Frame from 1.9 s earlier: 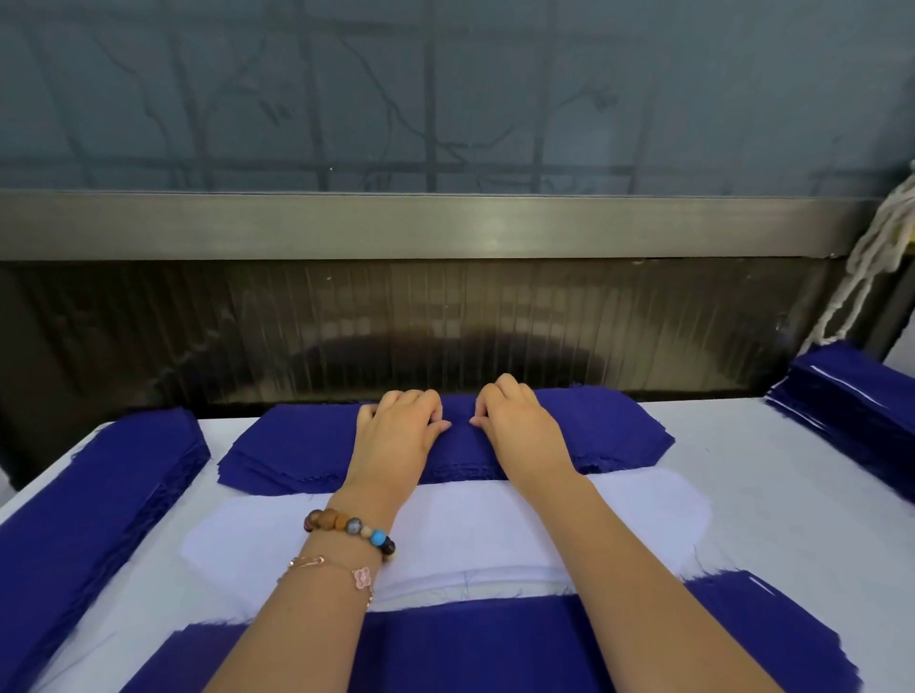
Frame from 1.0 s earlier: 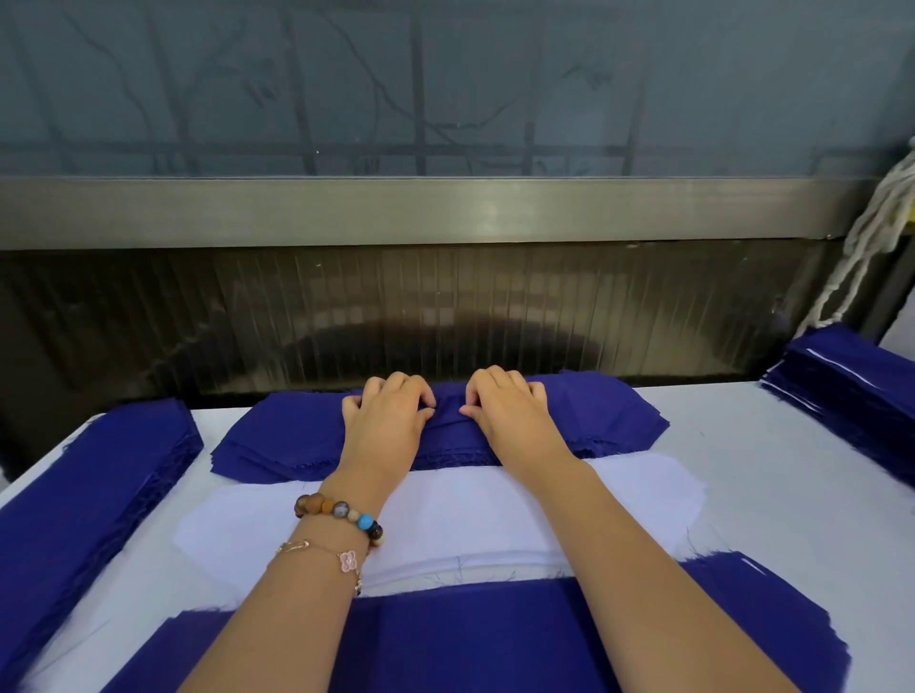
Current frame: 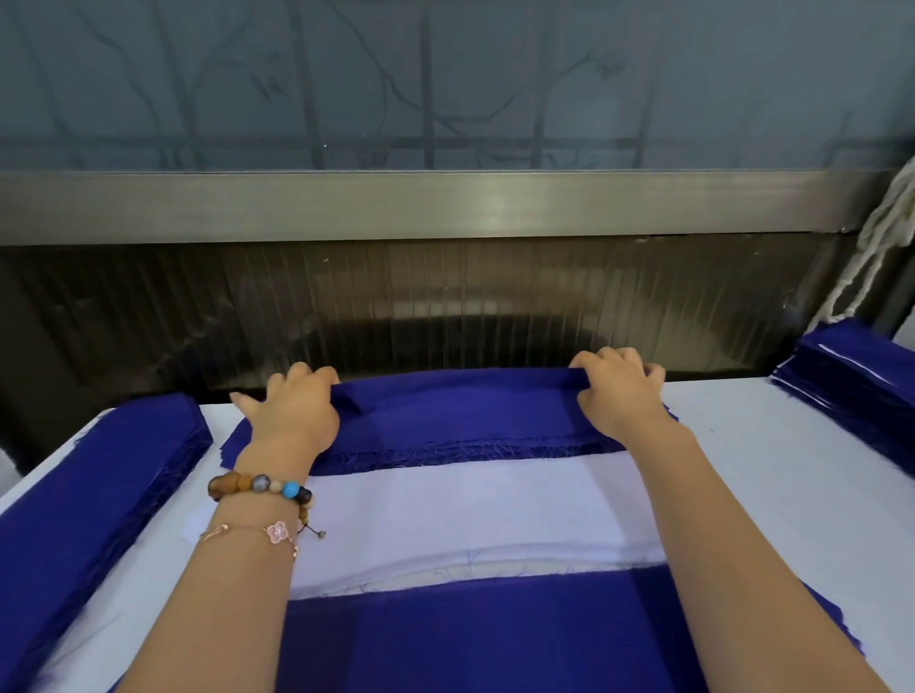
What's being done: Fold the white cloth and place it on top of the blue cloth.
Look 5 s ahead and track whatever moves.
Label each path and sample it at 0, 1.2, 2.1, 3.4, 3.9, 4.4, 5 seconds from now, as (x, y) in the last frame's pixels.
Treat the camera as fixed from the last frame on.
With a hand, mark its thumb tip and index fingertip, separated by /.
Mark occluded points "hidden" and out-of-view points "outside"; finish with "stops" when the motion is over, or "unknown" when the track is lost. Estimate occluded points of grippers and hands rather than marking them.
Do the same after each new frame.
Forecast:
blue cloth piece: (457, 403) (456, 406) (457, 495) (478, 600) (482, 602) (490, 603) (486, 619)
left hand: (314, 406)/(335, 382) (290, 407)/(269, 394) (157, 521)/(155, 561) (147, 656)/(164, 641) (162, 648)/(178, 599) (190, 671)/(254, 671) (418, 487)/(436, 449)
right hand: (593, 386)/(569, 363) (635, 394)/(634, 376) (758, 478)/(740, 443) (794, 593)/(773, 552) (811, 591)/(765, 578) (806, 612)/(733, 596) (568, 478)/(536, 462)

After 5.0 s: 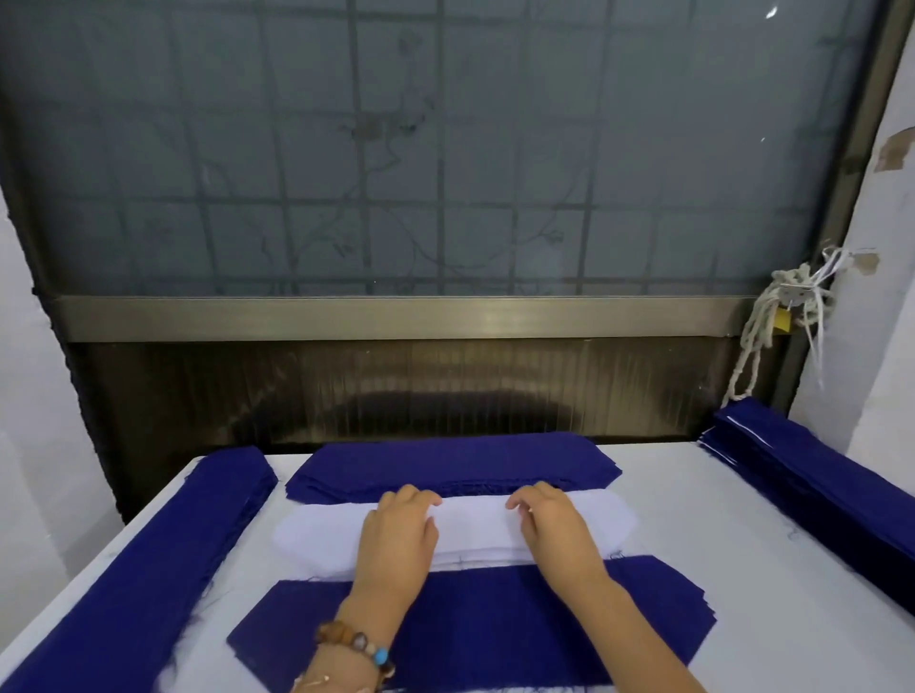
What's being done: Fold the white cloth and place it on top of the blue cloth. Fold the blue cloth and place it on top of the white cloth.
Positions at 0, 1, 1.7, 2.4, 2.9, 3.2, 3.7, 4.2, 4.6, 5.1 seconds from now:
left hand: (429, 507)/(441, 483) (465, 507)/(471, 493) (454, 505)/(453, 478) (443, 522)/(468, 483) (455, 501)/(445, 497) (418, 507)/(421, 494) (413, 507)/(417, 493) (416, 509)/(413, 496) (373, 509)/(366, 499) (354, 509)/(330, 514)
right hand: (529, 504)/(509, 494) (488, 501)/(478, 481) (484, 506)/(475, 489) (492, 496)/(492, 490) (493, 509)/(491, 492) (504, 507)/(503, 497) (502, 521)/(499, 509) (562, 489)/(566, 482) (604, 495)/(631, 497) (609, 496)/(633, 504)

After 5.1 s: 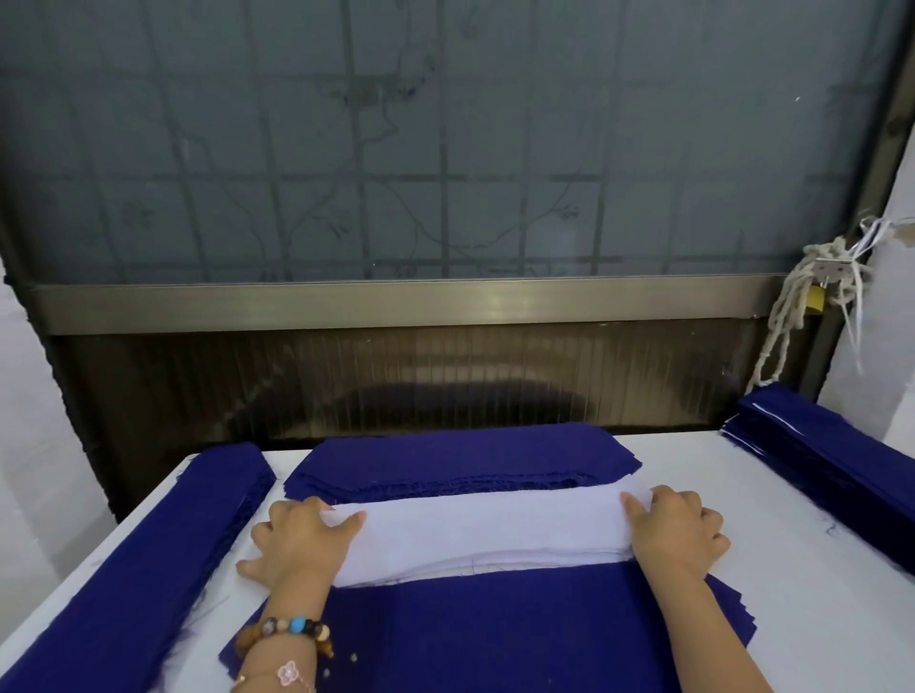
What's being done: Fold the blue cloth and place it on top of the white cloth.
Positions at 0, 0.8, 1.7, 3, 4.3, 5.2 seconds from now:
white cloth piece: (479, 524) (466, 522) (472, 542) (477, 626) stops
left hand: (357, 509)/(332, 515) (313, 507)/(321, 492) (299, 536)/(288, 545) (308, 621)/(287, 624) (278, 515)/(282, 507) (321, 520)/(314, 512)
right hand: (632, 492)/(657, 499) (635, 494)/(658, 492) (658, 510)/(656, 519) (665, 547)/(690, 564) (672, 525)/(663, 517) (595, 508)/(598, 506)

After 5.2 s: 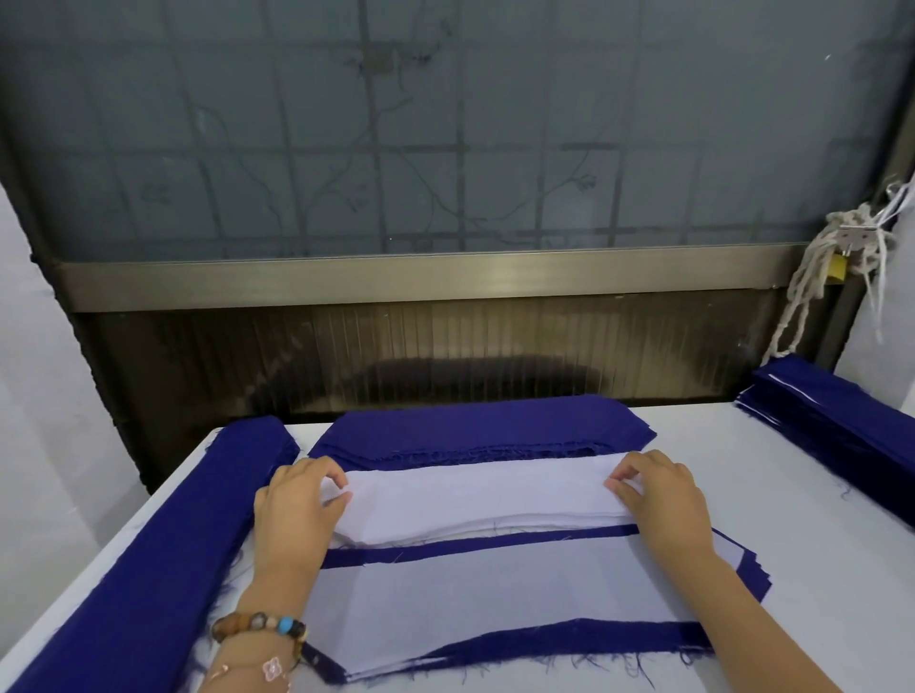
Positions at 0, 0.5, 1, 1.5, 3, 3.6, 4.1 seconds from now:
white cloth piece: (483, 493) (484, 491) (482, 492) (484, 491) (512, 482) (513, 511) (508, 573)
left hand: (346, 486)/(340, 478) (329, 475)/(334, 461) (333, 475)/(340, 467) (334, 485)/(357, 487) (332, 480)/(338, 470) (338, 506)/(337, 504) (335, 555)/(334, 560)
right hand: (612, 474)/(615, 473) (615, 472)/(616, 469) (616, 471)/(615, 460) (614, 479)/(610, 435) (677, 436)/(681, 435) (689, 464)/(690, 475) (678, 501)/(702, 534)

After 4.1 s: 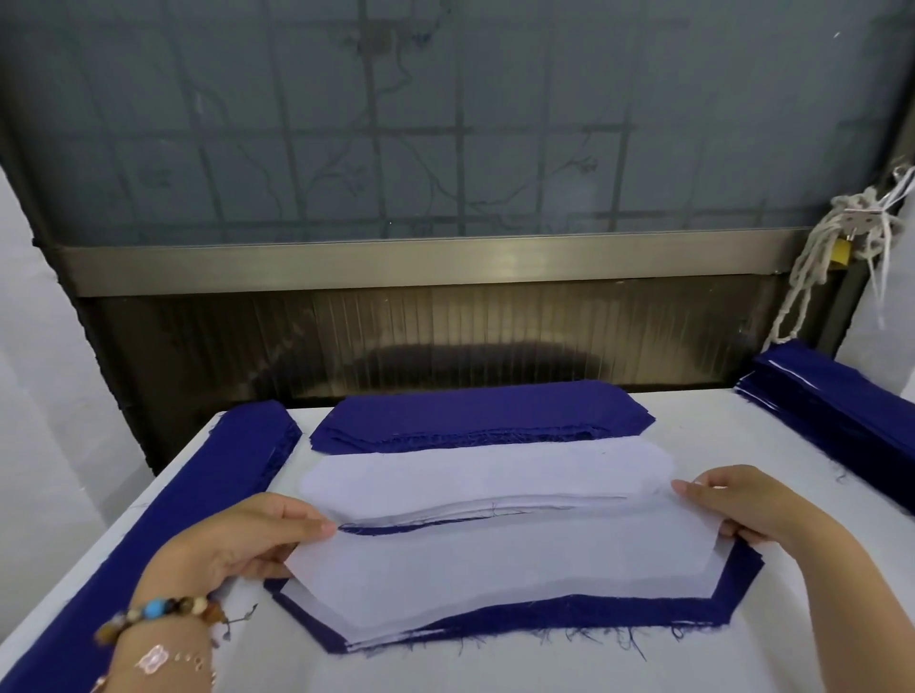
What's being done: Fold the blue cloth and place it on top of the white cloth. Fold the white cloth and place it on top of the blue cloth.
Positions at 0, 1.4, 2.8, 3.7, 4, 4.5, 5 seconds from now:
left hand: (336, 532)/(335, 537) (307, 537)/(306, 533) (413, 398)/(405, 394) (411, 406)/(411, 414) (413, 408)/(416, 386) (405, 403)/(407, 408) (364, 404)/(361, 407)
right hand: (674, 483)/(698, 515) (678, 504)/(687, 507) (552, 400)/(556, 385) (552, 398)/(548, 386) (554, 400)/(554, 399) (559, 398)/(558, 386) (605, 397)/(619, 403)

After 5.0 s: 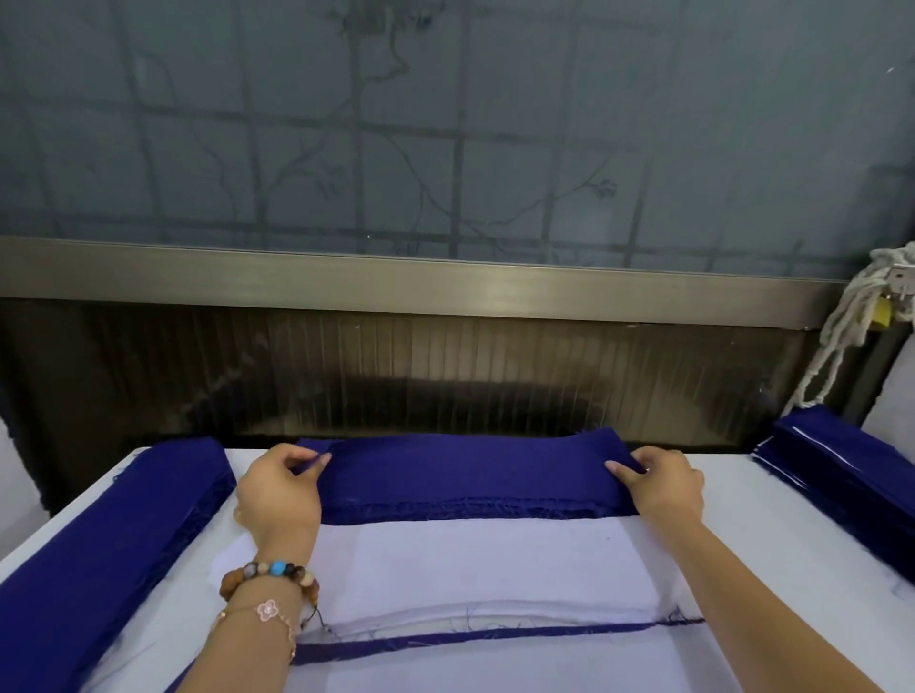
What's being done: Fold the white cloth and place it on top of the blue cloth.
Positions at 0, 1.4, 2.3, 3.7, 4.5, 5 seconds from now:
blue cloth piece: (469, 469) (465, 594) (472, 662) (472, 664) (488, 659) (484, 658)
left hand: (318, 453)/(314, 457) (231, 597)/(218, 620) (227, 667)/(216, 628) (172, 692)/(210, 652) outside outside
right hand: (609, 460)/(624, 467) (743, 592)/(735, 613) (791, 660)/(762, 641) (782, 674)/(743, 659) (730, 679)/outside (698, 653)/(693, 675)

